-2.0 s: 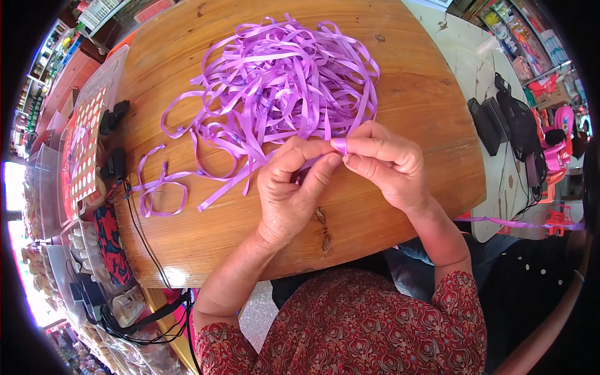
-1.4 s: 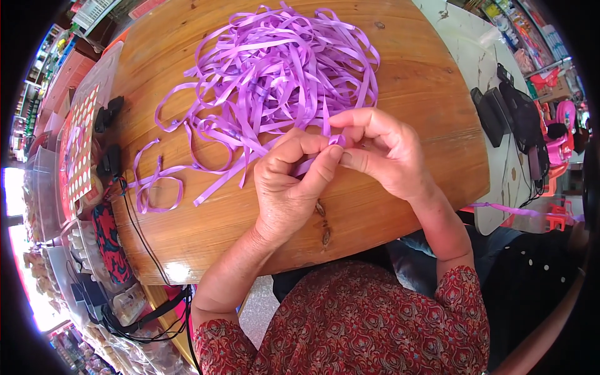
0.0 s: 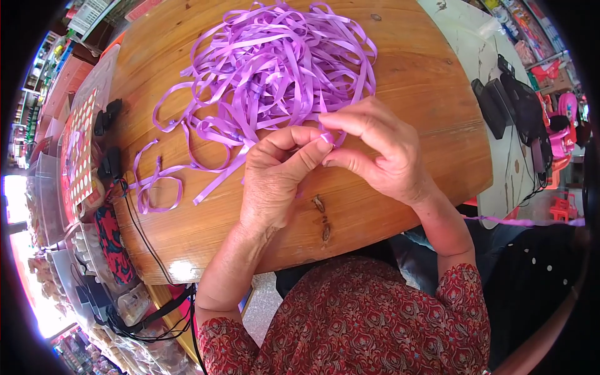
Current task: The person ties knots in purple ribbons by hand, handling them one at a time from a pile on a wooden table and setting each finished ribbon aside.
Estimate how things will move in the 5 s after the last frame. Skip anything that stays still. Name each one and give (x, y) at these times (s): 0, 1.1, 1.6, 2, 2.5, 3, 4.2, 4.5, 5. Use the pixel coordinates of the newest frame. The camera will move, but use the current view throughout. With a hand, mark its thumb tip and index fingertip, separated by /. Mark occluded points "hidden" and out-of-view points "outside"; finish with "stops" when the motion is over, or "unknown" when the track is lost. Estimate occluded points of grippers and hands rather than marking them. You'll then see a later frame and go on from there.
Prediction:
purple ribbon with clasp ends: (328, 139) (330, 124) (322, 121) (326, 136) (325, 140) (324, 133) (326, 134) (325, 137) (330, 144)
left hand: (320, 143)/(321, 140) (320, 140)/(320, 123) (324, 139)/(325, 125) (325, 145)/(324, 137) (321, 147)/(325, 143) (321, 138)/(323, 139) (322, 148)/(321, 135) (318, 146)/(319, 135) (326, 157)/(328, 144)
right hand: (331, 148)/(331, 122) (345, 143)/(327, 120) (338, 136)/(325, 117) (339, 141)/(337, 130) (345, 139)/(332, 126) (340, 138)/(322, 116) (341, 138)/(342, 130) (341, 141)/(344, 134) (343, 150)/(345, 142)

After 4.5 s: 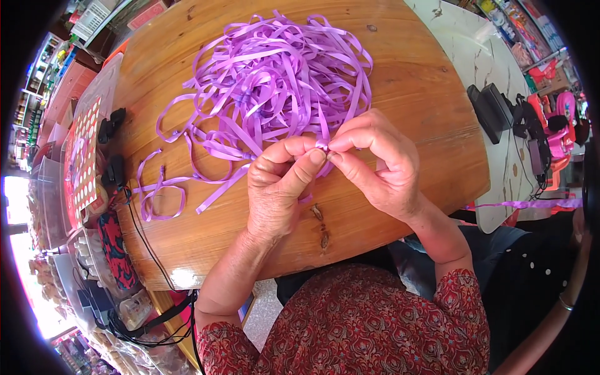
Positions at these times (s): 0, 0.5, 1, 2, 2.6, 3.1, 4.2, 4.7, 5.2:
purple ribbon with clasp ends: (322, 147) (326, 154) (341, 154) (338, 156) (329, 159) (355, 124) (255, 181) (273, 163) (275, 154)
left hand: (315, 157)/(317, 146) (323, 166)/(325, 154) (335, 173)/(335, 157) (325, 174)/(322, 165) (315, 166)/(314, 163) (317, 161)/(313, 154) (274, 186)/(270, 167) (231, 180)/(223, 176) (160, 202)/(154, 202)
right hand: (338, 152)/(340, 145) (340, 160)/(341, 153) (353, 151)/(352, 145) (364, 136)/(359, 132) (352, 161)/(351, 146) (445, 87)/(432, 80) (288, 194)/(269, 165) (351, 149)/(348, 144) (430, 115)/(431, 109)

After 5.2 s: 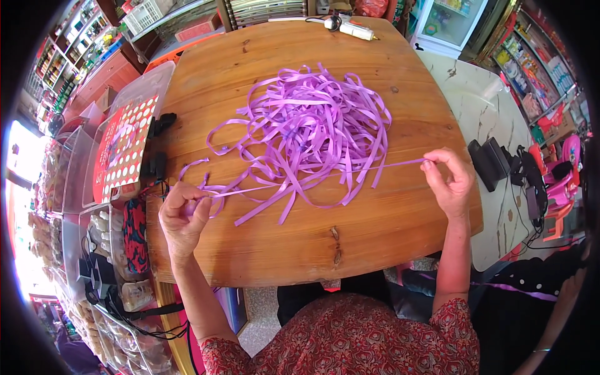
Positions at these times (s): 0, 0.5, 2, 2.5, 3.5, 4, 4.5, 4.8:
purple ribbon with clasp ends: (314, 178) (321, 176) (363, 182) (333, 206) (339, 206) (336, 207) (339, 209) (340, 214)
left hand: (206, 199)/(200, 198) (187, 205)/(182, 206) (164, 176)/(172, 166) (297, 177)/(300, 165) (329, 197)/(331, 186) (328, 196)/(330, 189) (332, 202)/(334, 193) (333, 203)/(333, 194)
right hand: (429, 162)/(430, 158) (458, 151)/(457, 144) (477, 141)/(475, 135) (365, 166)/(356, 160) (348, 187)/(345, 176) (346, 194)/(343, 181) (343, 200)/(345, 186) (344, 202)/(344, 192)

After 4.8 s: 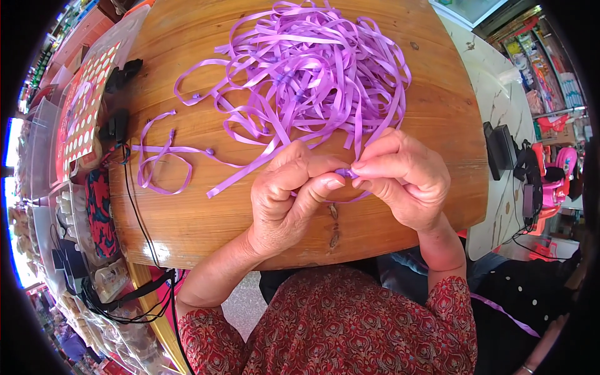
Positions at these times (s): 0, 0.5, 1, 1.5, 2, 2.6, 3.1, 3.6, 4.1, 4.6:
purple ribbon with clasp ends: (351, 199) (352, 210) (343, 222) (351, 209) (355, 226) (352, 203) (352, 200) (349, 194) (354, 203) (359, 217)
left hand: (342, 181)/(343, 169) (344, 190)/(343, 184) (339, 192)/(345, 190) (350, 213)/(346, 207) (355, 232)/(349, 221) (344, 207)/(344, 208) (349, 206)/(353, 192) (344, 196)/(351, 186) (352, 207)/(354, 198) (361, 229)/(352, 220)
right hand: (357, 182)/(362, 170) (354, 192)/(355, 178) (352, 204)/(351, 185) (346, 226)/(356, 202) (343, 240)/(358, 220) (338, 230)/(356, 197) (346, 222)/(359, 187) (351, 204)/(355, 176) (353, 216)/(361, 191) (354, 231)/(372, 209)

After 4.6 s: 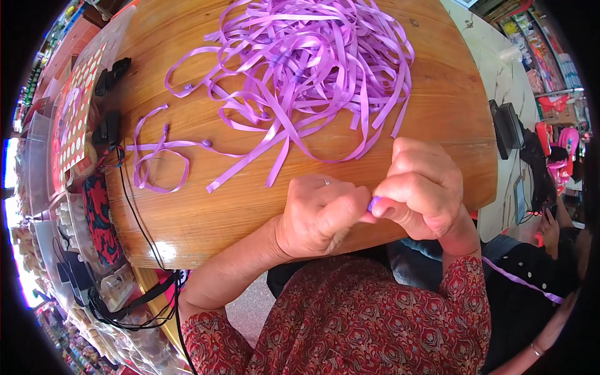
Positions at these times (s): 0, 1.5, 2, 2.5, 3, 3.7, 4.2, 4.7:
purple ribbon with clasp ends: (373, 203) hidden (377, 207) (381, 203) (380, 207) (379, 202) (372, 199) (358, 196)
left hand: (374, 216)/(365, 206) (373, 222)/(360, 205) (368, 191)/(353, 176) (361, 178)/(350, 153) (360, 179)/(353, 164) (360, 185)/(358, 167) (349, 186)/(351, 169) (342, 201)/(350, 181)
right hand: (369, 219)/(387, 193) (364, 217)/(383, 206) (401, 160)/(375, 179) (368, 164)/(358, 135) (369, 166)/(369, 145) (367, 185)/(364, 152) (364, 188)/(373, 166) (358, 193)/(376, 194)

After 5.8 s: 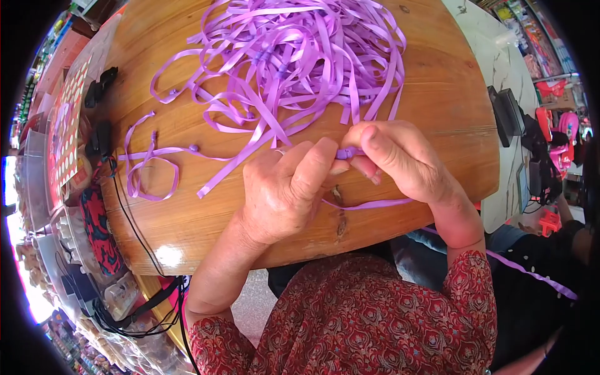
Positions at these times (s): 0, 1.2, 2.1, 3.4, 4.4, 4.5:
purple ribbon with clasp ends: (369, 204) (371, 218) (369, 215) (372, 222) (312, 215) (310, 215)
left hand: (336, 169)/(333, 142) (336, 157)/(341, 142) (344, 184)/(338, 174) (335, 166)/(327, 159) (242, 131)/(273, 128) (239, 132)/(271, 129)
right hand: (371, 126)/(346, 162) (351, 160)/(348, 129) (350, 195)/(360, 176) (342, 196)/(339, 131) (333, 207)/(340, 200) (333, 206)/(340, 199)

